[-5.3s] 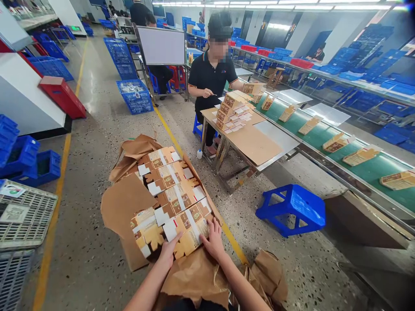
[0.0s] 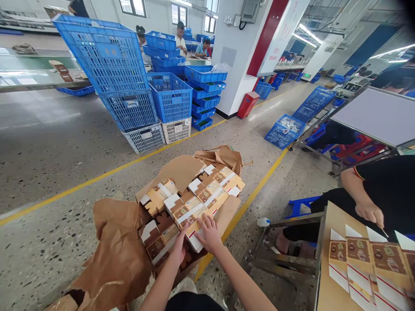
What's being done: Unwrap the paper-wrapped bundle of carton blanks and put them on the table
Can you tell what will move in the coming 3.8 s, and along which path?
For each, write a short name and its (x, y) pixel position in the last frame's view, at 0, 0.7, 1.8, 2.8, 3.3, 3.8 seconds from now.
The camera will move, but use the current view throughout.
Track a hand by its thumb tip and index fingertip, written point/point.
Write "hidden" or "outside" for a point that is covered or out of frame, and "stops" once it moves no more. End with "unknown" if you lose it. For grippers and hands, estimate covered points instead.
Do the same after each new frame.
bundle of printed carton blanks: (192, 214) (194, 214) (177, 243) (174, 290) outside outside
white paper band: (191, 213) (192, 211) (171, 240) (193, 310) outside outside
left hand: (188, 224)/(191, 224) (187, 224)/(189, 225) (170, 262)/(176, 257) unknown
right hand: (195, 233)/(197, 219) (203, 238)/(204, 224) (194, 239)/(193, 229) outside/(189, 294) outside/(234, 293) outside

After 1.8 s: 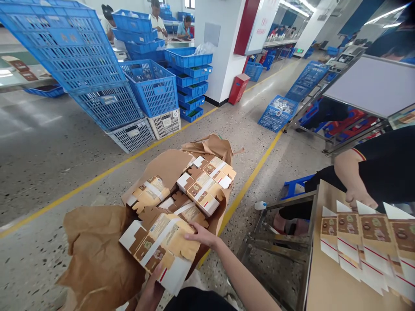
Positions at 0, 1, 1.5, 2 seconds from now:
bundle of printed carton blanks: (161, 246) outside outside outside
white paper band: (159, 242) outside outside outside
right hand: (185, 236)/(184, 226) outside/(176, 296) outside/(221, 291) outside

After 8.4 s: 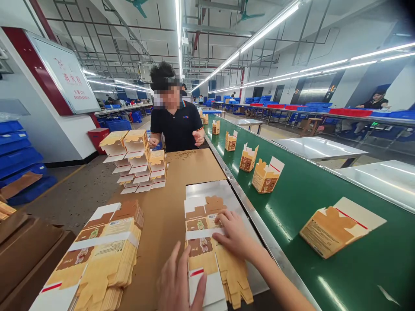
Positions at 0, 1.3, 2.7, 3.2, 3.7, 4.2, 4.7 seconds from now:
bundle of printed carton blanks: (213, 246) (238, 239) (216, 240) (214, 241) (222, 249) stops
white paper band: (204, 233) (282, 200) (256, 266) (273, 241) (305, 249) (129, 214) (151, 206)
white paper band: (101, 241) (101, 241) (101, 241) (101, 241) (101, 241) (103, 252) (149, 221)
left hand: (199, 262)/(194, 241) (221, 257)/(218, 232) (200, 220)/(195, 210) (245, 281)/(235, 237) (208, 271)/(208, 236) (111, 243)/(110, 238) (103, 232)/(110, 231)
right hand: (218, 229)/(217, 225) (300, 175)/(301, 188) (249, 223)/(252, 225) (263, 231)/(261, 228) (281, 205)/(268, 203) (110, 248)/(109, 238) (133, 228)/(138, 231)

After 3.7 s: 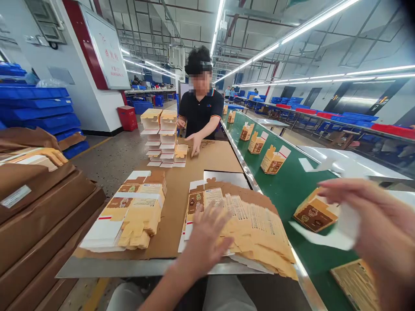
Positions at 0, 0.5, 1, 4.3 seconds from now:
white paper band: (334, 232) (161, 180) (178, 177) hidden
white paper band: (137, 196) (138, 204) (175, 189) hidden
left hand: (228, 237)/(228, 211) (144, 199)/(142, 195) (141, 189)/(144, 190) unknown
right hand: (315, 194)/(301, 189) (145, 202)/(144, 195) (163, 191)/(165, 195) unknown

